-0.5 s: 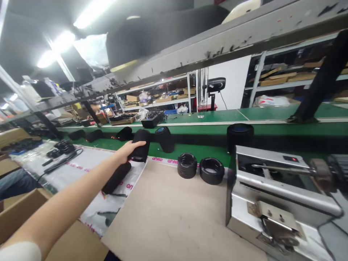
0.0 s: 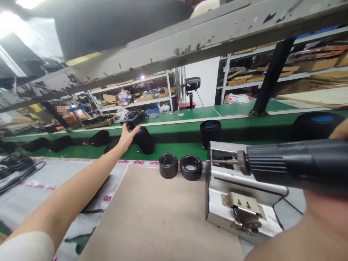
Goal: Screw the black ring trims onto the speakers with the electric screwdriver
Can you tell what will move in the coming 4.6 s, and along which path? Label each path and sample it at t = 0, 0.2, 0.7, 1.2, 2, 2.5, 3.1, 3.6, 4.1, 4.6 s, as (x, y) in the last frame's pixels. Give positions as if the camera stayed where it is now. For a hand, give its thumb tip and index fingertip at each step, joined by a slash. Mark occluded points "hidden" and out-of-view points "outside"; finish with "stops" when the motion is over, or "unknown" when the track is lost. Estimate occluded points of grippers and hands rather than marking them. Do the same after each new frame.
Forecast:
black electric screwdriver: hidden hidden (175, 143) (164, 173) (181, 207) (178, 202) (177, 206) (123, 197) (133, 203) (130, 206)
black speaker with blue end: (143, 141) (142, 140) (129, 187) (83, 178) (103, 184) (126, 205) (131, 202) (126, 217) (132, 218) (133, 216)
black ring trim: (169, 161) (169, 161) (169, 161) (169, 161) (169, 161) (179, 189) (178, 188) (146, 203) (151, 203) (151, 203)

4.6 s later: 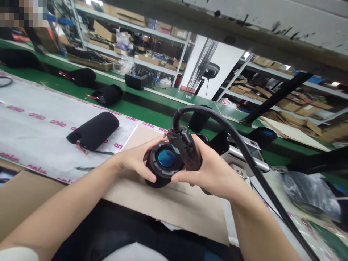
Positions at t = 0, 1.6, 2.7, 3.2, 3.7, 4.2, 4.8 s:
black electric screwdriver: (188, 154) hidden outside outside outside outside (302, 162)
black speaker with blue end: (163, 164) (176, 179) (203, 188) stops
black ring trim: (166, 159) (186, 178) (223, 189) (223, 189) (216, 187) (218, 188) (219, 187)
left hand: (152, 187)/(176, 140) (179, 187)/(179, 156) (212, 206)/(207, 166) (214, 210)/(210, 166) (211, 209)/(201, 161) (211, 205)/(205, 165) (208, 198)/(204, 164)

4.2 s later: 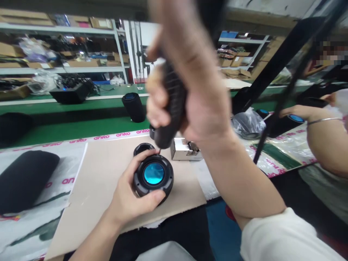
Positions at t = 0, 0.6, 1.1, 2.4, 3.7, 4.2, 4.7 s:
black electric screwdriver: (182, 73) (215, 111) (216, 110) (225, 112) hidden hidden (243, 95)

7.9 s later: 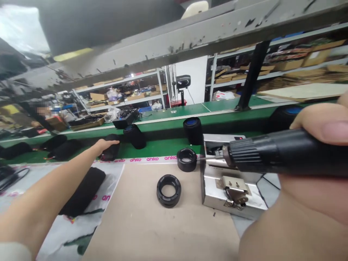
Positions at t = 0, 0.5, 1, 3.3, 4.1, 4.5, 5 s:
black electric screwdriver: hidden hidden hidden (150, 212) (168, 224) (167, 214) (161, 204)
black speaker with blue end: (111, 147) (69, 160) stops
black speaker with blue end: (135, 136) (136, 136) (120, 161) (145, 218) (153, 225) (153, 222) (154, 222)
black ring trim: (169, 188) (169, 188) (169, 188) (148, 211) (150, 222) stops
left hand: (117, 133)/(117, 137) (135, 129)/(121, 122) (126, 151)/(103, 128) (157, 237)/(127, 199) (157, 256)/(133, 202) outside/(134, 197) outside/(137, 197)

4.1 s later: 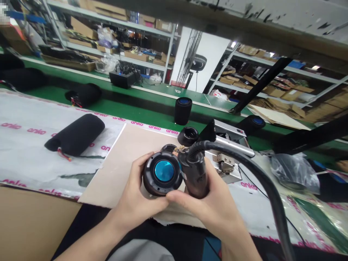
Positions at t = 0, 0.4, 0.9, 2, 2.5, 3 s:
black electric screwdriver: (195, 173) (192, 167) (186, 159) (187, 164) (194, 178) outside
black speaker with blue end: (163, 175) (161, 173) (163, 173) (164, 173) (163, 173) (169, 178)
left hand: (170, 193)/(152, 155) (175, 202)/(159, 150) (179, 201)/(161, 151) (171, 190)/(160, 152) (177, 201)/(168, 152) (183, 192)/(172, 156)
right hand: (165, 190)/(179, 153) (168, 188)/(175, 159) (171, 186)/(172, 162) (170, 189)/(168, 158) (171, 189)/(176, 161) unknown

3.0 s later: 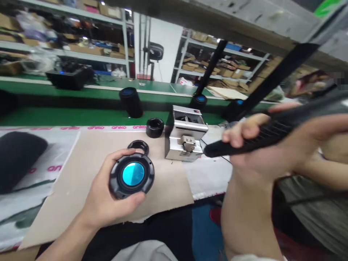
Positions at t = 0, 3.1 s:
black electric screwdriver: (272, 130) (278, 93)
black speaker with blue end: (132, 176) (165, 170)
black ring trim: (132, 175) (166, 168)
left hand: (148, 186)/(134, 152) (176, 182)/(164, 149)
right hand: outside/(281, 113) (266, 70)/(243, 98)

